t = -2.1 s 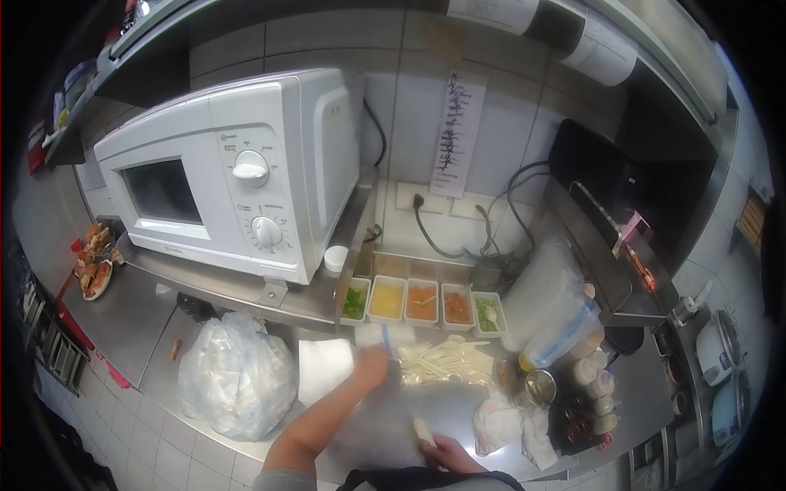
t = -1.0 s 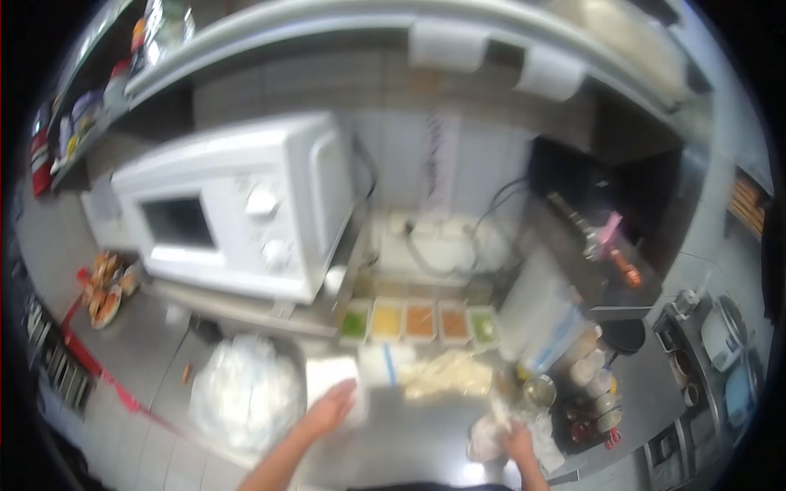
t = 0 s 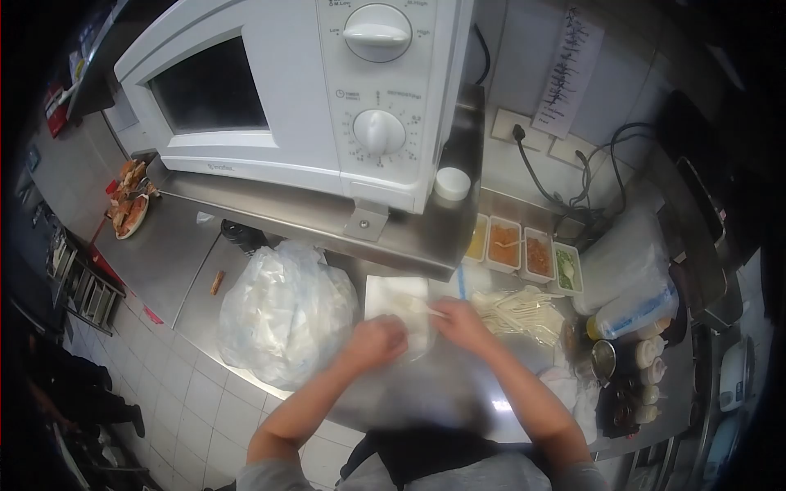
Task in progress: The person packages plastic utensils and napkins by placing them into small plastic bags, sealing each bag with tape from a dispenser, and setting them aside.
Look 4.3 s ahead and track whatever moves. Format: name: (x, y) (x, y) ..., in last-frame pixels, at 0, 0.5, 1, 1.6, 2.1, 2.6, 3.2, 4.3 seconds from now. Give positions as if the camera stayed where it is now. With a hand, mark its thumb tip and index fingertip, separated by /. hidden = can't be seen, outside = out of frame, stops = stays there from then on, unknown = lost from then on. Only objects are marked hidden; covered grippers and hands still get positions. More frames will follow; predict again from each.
cream plastic utensils: (418, 306) (387, 312) hidden hidden hidden hidden hidden hidden
white paper napkin: (397, 306) (390, 307) (385, 315) (432, 385) (456, 405) (487, 407) (512, 414) (512, 381)
left hand: (401, 340)/(401, 337) (393, 346)/(394, 336) (392, 280)/(389, 267) (424, 390)/(431, 381) (453, 411)/(444, 408) (494, 409)/(491, 403) (546, 391)/(552, 381) (474, 319)/(462, 311)
right hand: (432, 318)/(429, 307) (404, 308)/(398, 297) (402, 312)/(389, 297) (444, 373)/(436, 355) (476, 407)/(477, 399) (502, 425)/(490, 423) (525, 435)/(514, 431) (515, 402)/(503, 395)

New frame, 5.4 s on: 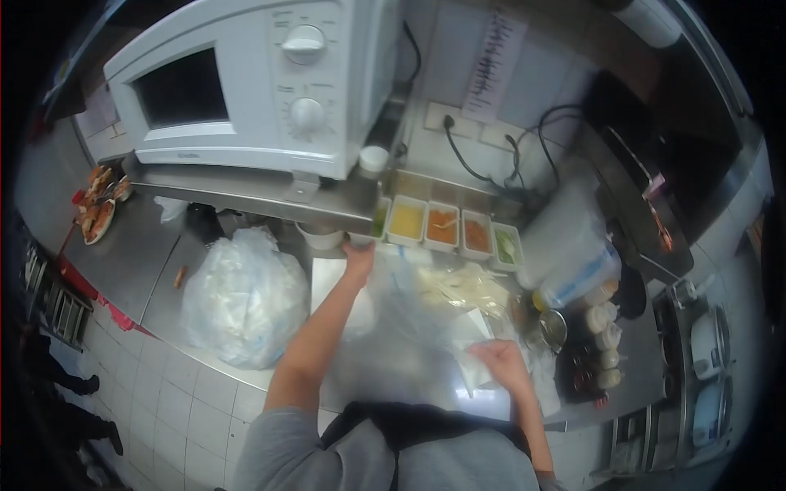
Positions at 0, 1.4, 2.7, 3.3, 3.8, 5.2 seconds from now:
white paper napkin: (472, 346) (519, 358) (497, 383) (430, 378) (417, 352) (410, 392)
small clear plastic bag: (399, 307) (426, 348) (417, 359) (429, 375) (413, 350) (416, 385)
left hand: (376, 247)/(362, 245) (398, 327)/(388, 337) (463, 375)/(461, 367) (472, 391)/(472, 373) (472, 378)/(475, 365) (372, 360)/(385, 360)
right hand: (473, 348)/(470, 354) (522, 364)/(518, 363) (501, 393)/(494, 377) (455, 386)/(436, 373) (444, 357)/(426, 341) (429, 389)/(418, 376)

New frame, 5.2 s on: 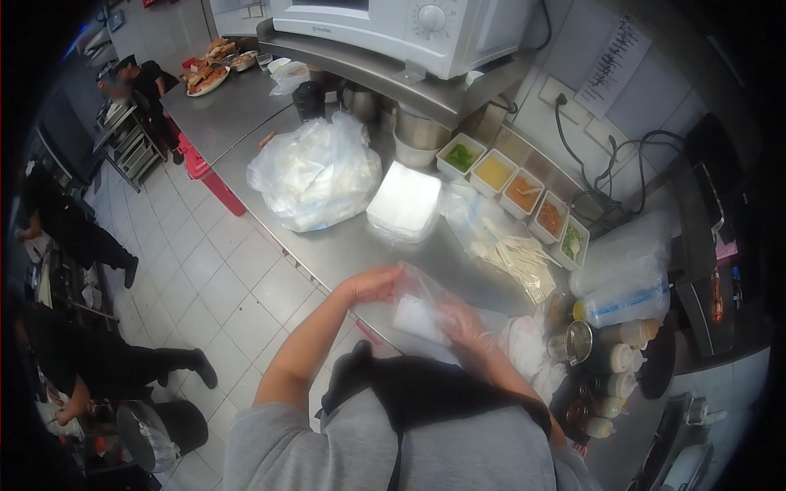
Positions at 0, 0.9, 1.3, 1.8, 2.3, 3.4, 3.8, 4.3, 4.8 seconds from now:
white paper napkin: (420, 319) (415, 314) (411, 310) (419, 309) (390, 311) (395, 310) (408, 267) (412, 279) (413, 283)
small clear plastic bag: (430, 315) (427, 308) (430, 306) (436, 298) (426, 304) (419, 302) (429, 284) stops
left hand: (403, 269)/(415, 279) (397, 262)/(413, 272) (392, 263)/(406, 268) (430, 303)/(433, 273) (437, 306)/(435, 273) (389, 274)/(390, 266) (383, 309)/(388, 303) (380, 281)/(382, 283) (390, 257)/(381, 262)
right hand: (439, 326)/(436, 308) (439, 322)/(425, 311) (436, 316)/(427, 312) (451, 306)/(443, 286) (421, 306)/(431, 276) (464, 289)/(465, 286) (473, 320)/(477, 320) (474, 288)/(473, 294) (476, 297)/(479, 296)

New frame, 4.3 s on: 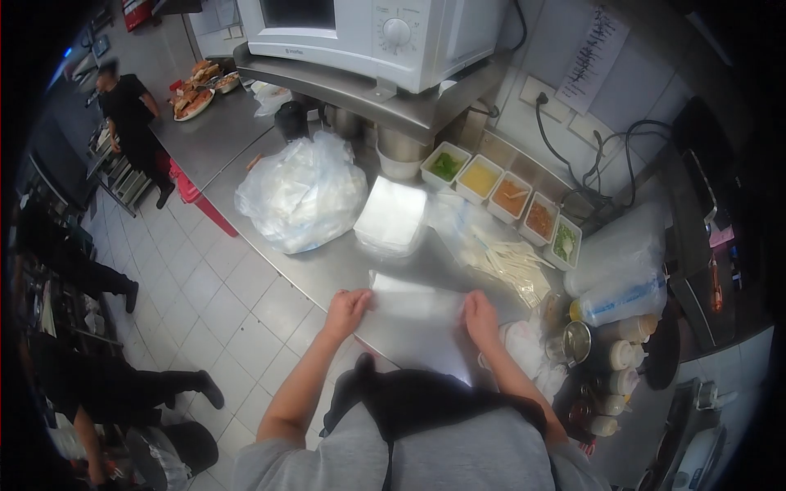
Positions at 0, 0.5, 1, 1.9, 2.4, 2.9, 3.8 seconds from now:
white paper napkin: (403, 293) (404, 297) (409, 298) (400, 320) (449, 329) (462, 338) (459, 328)
small clear plastic bag: (415, 302) (417, 300) (424, 301) (425, 317) (462, 307) (461, 304) (467, 303)
left hand: (371, 297)/(373, 299) (379, 273)/(372, 279) (419, 299)/(427, 276) (408, 304)/(424, 301) (431, 321)/(468, 299) (438, 267)/(459, 242) (458, 287)/(463, 290)
right hand: (465, 298)/(465, 303) (468, 306)/(472, 305) (469, 307)/(472, 303) (472, 304)/(472, 299) (522, 265)/(528, 254) (456, 321)/(459, 310) (457, 311)/(459, 301)

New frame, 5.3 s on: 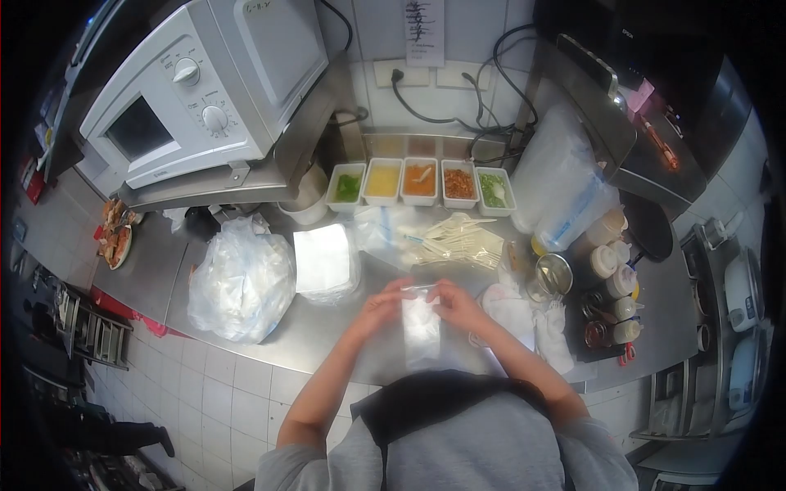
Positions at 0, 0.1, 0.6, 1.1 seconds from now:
white paper napkin: (421, 329) (423, 335) (432, 332) (469, 315)
small clear plastic bag: (421, 323) (422, 328) (431, 326) (476, 318)
left hand: (404, 306)/(412, 294) (413, 315)/(422, 298) (408, 323)/(421, 312) (449, 323)/(459, 309)

